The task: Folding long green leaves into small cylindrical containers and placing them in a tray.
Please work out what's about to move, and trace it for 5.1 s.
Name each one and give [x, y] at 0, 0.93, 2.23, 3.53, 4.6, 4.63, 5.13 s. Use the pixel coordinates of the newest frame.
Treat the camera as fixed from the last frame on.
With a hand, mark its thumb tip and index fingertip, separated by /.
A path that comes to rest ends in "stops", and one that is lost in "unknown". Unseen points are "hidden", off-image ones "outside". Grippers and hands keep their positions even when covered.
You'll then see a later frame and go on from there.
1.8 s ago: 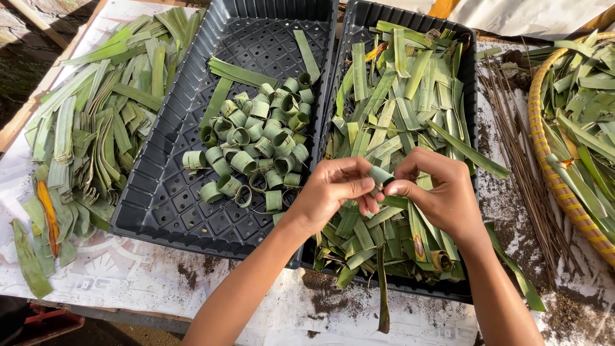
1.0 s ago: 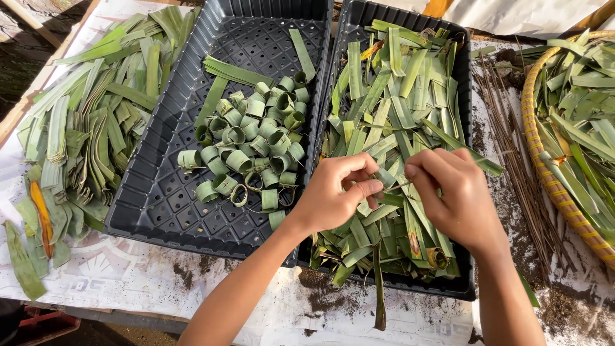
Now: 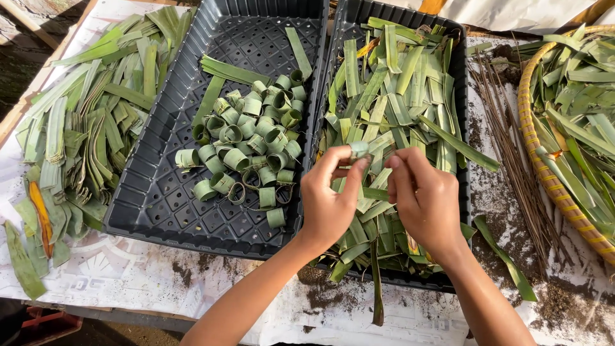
rolled green leaf strip: hidden [351, 157] [415, 77] [391, 166] [391, 153] [391, 152] [386, 153]
thin brown stick: [386, 163] [358, 206] [396, 216] stops
left hand: [361, 161]/[363, 157] [324, 139]/[321, 131] [397, 111]/[398, 113] [381, 173]/[385, 166] [377, 154]/[393, 144] [376, 153]/[394, 142] [372, 152]/[390, 135]
right hand: [394, 163]/[385, 173] [383, 190]/[386, 194] [412, 118]/[416, 122] [409, 157]/[400, 159] [396, 158]/[393, 149] [397, 159]/[393, 152] [385, 170]/[383, 159]

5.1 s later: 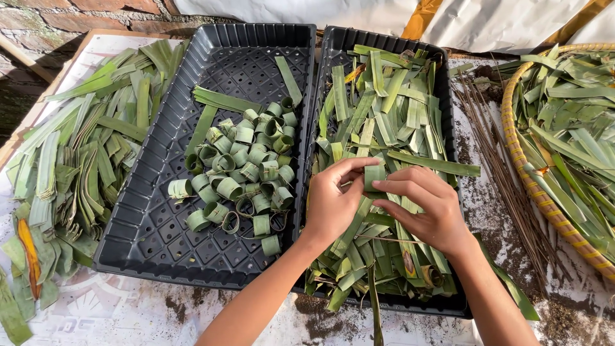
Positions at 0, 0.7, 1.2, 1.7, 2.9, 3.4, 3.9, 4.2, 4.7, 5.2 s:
rolled green leaf strip: [375, 178] [389, 177] [378, 165] [370, 158] [365, 159] [373, 161] [372, 166] stops
thin brown stick: [389, 239] [389, 239] [389, 239] hidden [423, 190] [434, 200] [441, 214] [441, 212] [441, 231] [440, 239]
left hand: [362, 176]/[378, 160] [363, 178]/[374, 165] [375, 174]/[374, 174] [364, 167]/[363, 165] [362, 166]/[363, 167] [371, 171]/[370, 168] [370, 175]/[369, 176] [368, 176]/[368, 178] [376, 184]/[374, 186] [373, 184]/[372, 185]
right hand: [375, 195]/[372, 185] [385, 183]/[403, 195] [396, 173]/[390, 189] [337, 231]/[350, 232] [421, 187]/[417, 186] [395, 177]/[383, 180] [393, 183]/[378, 187] [393, 185]/[378, 189] [394, 191]/[381, 190] [391, 193]/[378, 198]

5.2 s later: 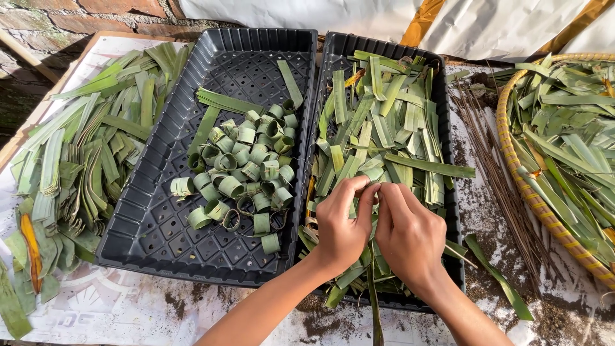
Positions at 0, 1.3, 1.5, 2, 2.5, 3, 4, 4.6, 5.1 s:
rolled green leaf strip: [372, 171] [378, 172] [379, 173] [373, 182] stops
thin brown stick: [437, 238] [442, 207] [441, 206] [439, 205] [433, 208] [433, 211] [427, 204] stops
left hand: [373, 184]/[372, 185] [369, 177]/[379, 173] [367, 178]/[376, 175] [361, 178]/[371, 180] [361, 178]/[372, 179] [360, 177]/[373, 178] [362, 177]/[377, 174] [356, 183]/[373, 181] [355, 184]/[373, 178]
right hand: [389, 193]/[377, 198] [387, 181]/[384, 189] [395, 179]/[389, 184] [388, 184]/[384, 194] [386, 186]/[382, 194] [386, 186]/[382, 194] [386, 181]/[383, 193] [385, 187]/[375, 192] [381, 185]/[377, 190]

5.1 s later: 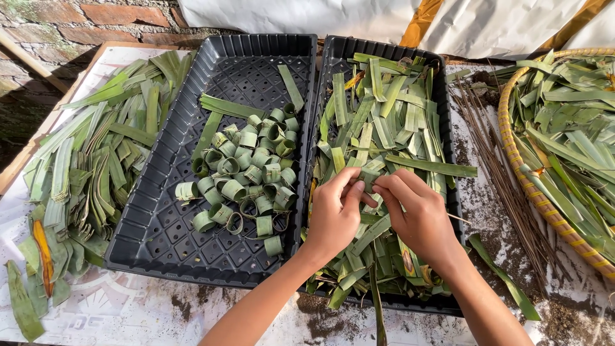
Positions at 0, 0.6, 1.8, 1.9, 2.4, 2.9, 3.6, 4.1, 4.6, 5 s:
rolled green leaf strip: [368, 180] [365, 176] [376, 195] [384, 191] [357, 171] [368, 179] [353, 172] [374, 180] [368, 179] [283, 176]
thin brown stick: [426, 205] [421, 193] [395, 181] [389, 190] [353, 242] [411, 131] [404, 167] [400, 178] [391, 177] [380, 194]
left hand: [354, 184]/[372, 177] [365, 181]/[358, 185] [382, 203]/[372, 207] [388, 200]/[382, 207] [358, 177]/[347, 187] [370, 182]/[358, 192] [353, 172]/[359, 172] [364, 183]/[370, 180] [355, 180]/[364, 174] [273, 182]/[275, 173]
right hand: [380, 184]/[376, 189] [375, 185]/[379, 191] [411, 174]/[399, 165] [403, 180]/[384, 173] [380, 231]/[353, 214] [382, 185]/[379, 157] [394, 173]/[397, 184] [382, 187]/[385, 197] [377, 184]/[376, 193] [354, 221]/[361, 216]

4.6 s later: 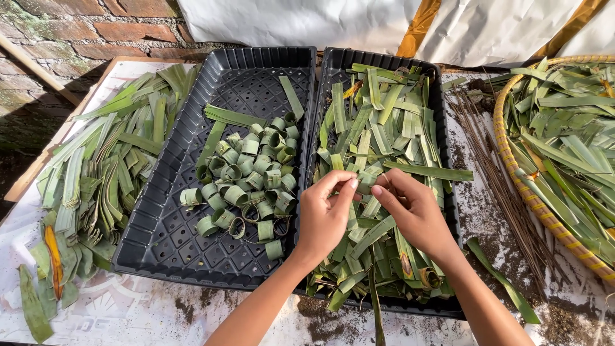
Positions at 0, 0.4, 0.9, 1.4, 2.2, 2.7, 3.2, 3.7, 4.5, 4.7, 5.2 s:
rolled green leaf strip: [365, 183] [284, 181] [326, 161] [286, 178] hidden hidden hidden hidden hidden hidden hidden
green leaf strip: hidden hidden hidden hidden hidden hidden hidden hidden [393, 130] [390, 130] [374, 162]
thin brown stick: [387, 181] [386, 197] [384, 216] stops
pile of green leaf rings: [248, 175] [248, 175] [248, 175] [248, 175] [248, 179] [244, 175] [245, 178] [240, 182] [235, 186] stops
left hand: [352, 184]/[361, 178] [274, 187]/[276, 179] [318, 181]/[322, 173] [286, 201]/[291, 185] [249, 193]/[241, 174] [256, 198]/[254, 174] [263, 197]/[257, 164] [280, 187]/[278, 185] [369, 132]/[373, 142] [382, 131]/[387, 129] [374, 157]/[386, 158]
right hand: [374, 188]/[373, 196] [353, 225]/[360, 220] [364, 181]/[369, 175] [323, 230]/[314, 207] [256, 173]/[259, 146] [262, 199]/[253, 180] [265, 188]/[269, 153] [304, 186]/[294, 173] [401, 141]/[397, 143] [396, 146]/[394, 147] [391, 188]/[390, 191]

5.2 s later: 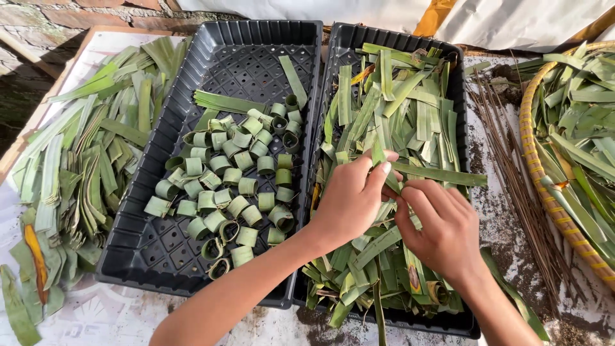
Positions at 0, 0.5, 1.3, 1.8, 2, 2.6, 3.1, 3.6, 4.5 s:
green leaf strip: [383, 168] [400, 171] [397, 192] [399, 189] [384, 199] [377, 186] [393, 191] [411, 191] [377, 173]
left hand: [385, 166]/[397, 165] [379, 173]/[384, 162] [401, 198]/[402, 190] [388, 196]/[395, 195] [378, 190]/[392, 184] [369, 182]/[383, 164] [377, 199]/[395, 183] [407, 206]/[413, 195] [374, 178]/[374, 168]
right hand: [400, 197]/[399, 201] [444, 176]/[439, 174] [419, 184]/[397, 184] [409, 189]/[406, 173] [399, 194]/[393, 187] [380, 209]/[376, 194] [392, 201]/[406, 206] [411, 196]/[419, 201] [375, 219]/[374, 225]

